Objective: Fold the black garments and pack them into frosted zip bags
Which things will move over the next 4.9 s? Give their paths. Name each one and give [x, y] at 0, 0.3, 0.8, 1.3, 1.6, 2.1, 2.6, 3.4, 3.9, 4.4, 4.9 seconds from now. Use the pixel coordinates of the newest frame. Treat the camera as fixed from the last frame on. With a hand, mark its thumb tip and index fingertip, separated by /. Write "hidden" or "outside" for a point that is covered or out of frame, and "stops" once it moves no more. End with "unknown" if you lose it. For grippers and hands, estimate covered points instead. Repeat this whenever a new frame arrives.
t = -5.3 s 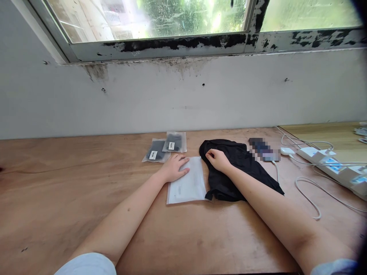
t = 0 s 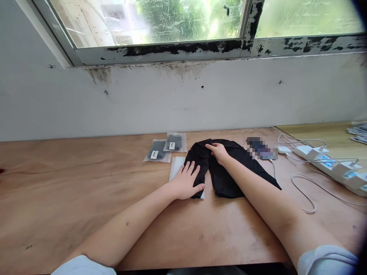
black garment: [198, 164] [198, 164] [195, 164] [187, 176] [196, 175] [199, 163] [194, 165] [193, 168] [203, 149] [212, 149] [212, 151]
frosted zip bag: [177, 168] [177, 168] [177, 168] [177, 168] [177, 168] [177, 168] [177, 168] [177, 168] [177, 168] [186, 173] [186, 173]
left hand: [206, 185]/[200, 166] [201, 185]/[199, 166] [192, 166]/[192, 160] [178, 154]/[182, 157] [197, 171]/[190, 162] [194, 169]/[187, 154] [190, 165]/[189, 156] [185, 161]/[185, 157] [186, 163]/[185, 155] [204, 180]/[205, 175] [200, 173]/[198, 176]
right hand: [206, 145]/[210, 144] [208, 144]/[209, 143] [204, 142]/[200, 139] [203, 192]/[188, 183] [196, 163]/[201, 163] [201, 154]/[202, 154] [196, 160]/[194, 156] [190, 164]/[196, 160] [202, 152]/[200, 148] [213, 147]/[206, 151] [213, 149]/[206, 152]

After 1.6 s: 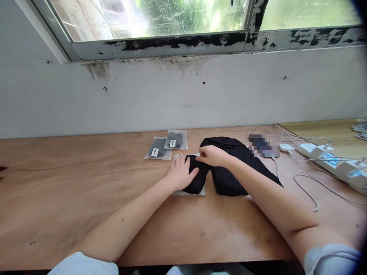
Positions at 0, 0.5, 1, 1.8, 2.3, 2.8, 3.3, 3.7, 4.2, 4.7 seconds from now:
black garment: [196, 173] [200, 161] [194, 163] [194, 166] [204, 147] [213, 147] [213, 149] [210, 156] [206, 160] [204, 160]
frosted zip bag: [186, 191] [186, 191] [186, 191] [186, 191] [186, 191] [186, 172] stops
left hand: [197, 170]/[191, 160] [195, 167]/[187, 152] [190, 163]/[190, 154] [186, 159]/[185, 156] [187, 161]/[185, 153] [205, 178]/[206, 173] [200, 172]/[199, 175] [194, 171]/[198, 169] [194, 168]/[192, 169] [192, 168]/[191, 167]
right hand: [197, 162]/[202, 161] [201, 152]/[202, 152] [196, 159]/[194, 154] [190, 162]/[197, 159] [203, 150]/[201, 146] [214, 145]/[207, 149] [214, 147]/[206, 150] [208, 155]/[204, 155] [205, 158]/[201, 157] [199, 158]/[198, 157]

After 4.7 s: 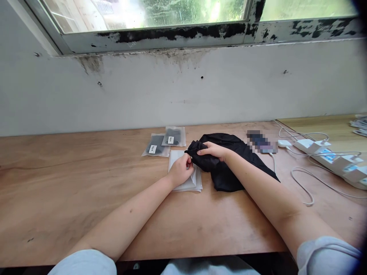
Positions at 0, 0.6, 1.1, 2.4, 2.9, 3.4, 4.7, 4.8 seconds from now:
black garment: [202, 156] [203, 163] [199, 163] [192, 164] [190, 166] [188, 166] [184, 166] [184, 166]
frosted zip bag: [185, 169] [182, 162] [183, 158] [189, 164] [186, 165] [186, 168] [183, 165] [183, 165]
left hand: [191, 165]/[189, 164] [189, 160]/[189, 160] [195, 165]/[194, 162] [197, 166]/[191, 150] [193, 160]/[191, 150] [195, 167]/[195, 156] [178, 158]/[185, 150] [177, 159]/[184, 152]
right hand: [198, 155]/[196, 154] [195, 164]/[192, 160] [191, 153]/[192, 155] [192, 162]/[191, 160] [190, 172]/[184, 165] [204, 154]/[201, 151] [197, 159]/[196, 157] [197, 160]/[196, 158]

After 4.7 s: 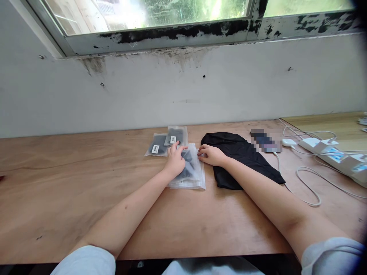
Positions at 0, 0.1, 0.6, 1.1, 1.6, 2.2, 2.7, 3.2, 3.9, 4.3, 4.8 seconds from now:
black garment: [186, 166] [186, 166] [184, 174] [188, 174] [188, 174] [189, 174] [189, 174] [189, 173] [189, 173] [188, 163] [194, 138]
frosted zip bag: [186, 165] [186, 165] [187, 171] [190, 172] [191, 171] [192, 171] [191, 170] [191, 170] [187, 172] [185, 162] [191, 136]
left hand: [181, 158]/[187, 149] [179, 159]/[187, 151] [188, 161]/[192, 160] [199, 169]/[198, 156] [198, 168]/[198, 156] [198, 167]/[198, 156] [198, 166]/[198, 156] [197, 165]/[195, 156] [189, 158]/[189, 161] [182, 148]/[185, 150] [185, 155]/[186, 145]
right hand: [200, 158]/[198, 157] [199, 160]/[199, 157] [203, 161]/[199, 155] [199, 154]/[198, 151] [200, 160]/[200, 158] [199, 164]/[196, 143] [201, 182]/[195, 156] [204, 185]/[195, 158] [194, 170]/[192, 151] [190, 163]/[189, 154] [201, 136]/[203, 138]

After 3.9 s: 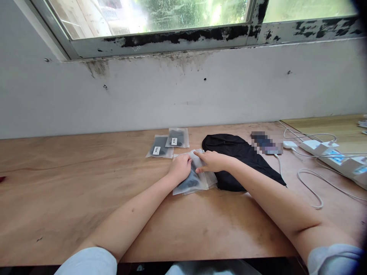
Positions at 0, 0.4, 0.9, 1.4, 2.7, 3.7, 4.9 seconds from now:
black garment: [190, 175] [189, 165] [195, 139] [195, 143] [195, 144] [195, 144] hidden
frosted zip bag: [191, 173] [189, 163] [194, 138] [196, 142] [196, 137] stops
black garment: [239, 160] [239, 160] [239, 160] [239, 160] [239, 160] [242, 161] [217, 167]
left hand: [190, 160]/[191, 163] [184, 149]/[186, 152] [186, 157]/[187, 146] [188, 162]/[187, 152] [189, 162]/[188, 150] [189, 163]/[190, 153] [207, 171]/[204, 160]
right hand: [195, 172]/[193, 152] [191, 164]/[190, 156] [202, 137]/[204, 140] [204, 148]/[203, 140] [209, 147]/[209, 143] [214, 145]/[212, 145] [214, 148]/[216, 141]

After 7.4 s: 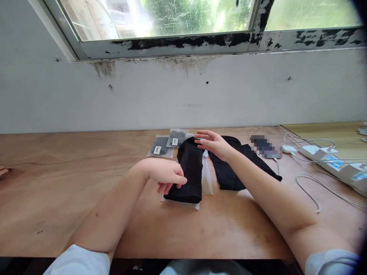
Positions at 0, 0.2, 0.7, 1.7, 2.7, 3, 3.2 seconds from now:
black garment: [189, 171] [188, 171] [191, 171] [203, 159] [201, 168] [203, 165] [198, 167]
left hand: [186, 185]/[179, 192] [185, 180]/[176, 186] [206, 177]/[201, 161] [194, 164]/[186, 148] [205, 177]/[205, 164] [200, 169]/[202, 158] [189, 160]/[188, 149]
right hand: [201, 142]/[199, 134] [202, 143]/[203, 145] [200, 147]/[202, 150] [212, 140]/[209, 137] [205, 160]/[208, 155] [207, 156]/[208, 153] [199, 163]/[198, 159]

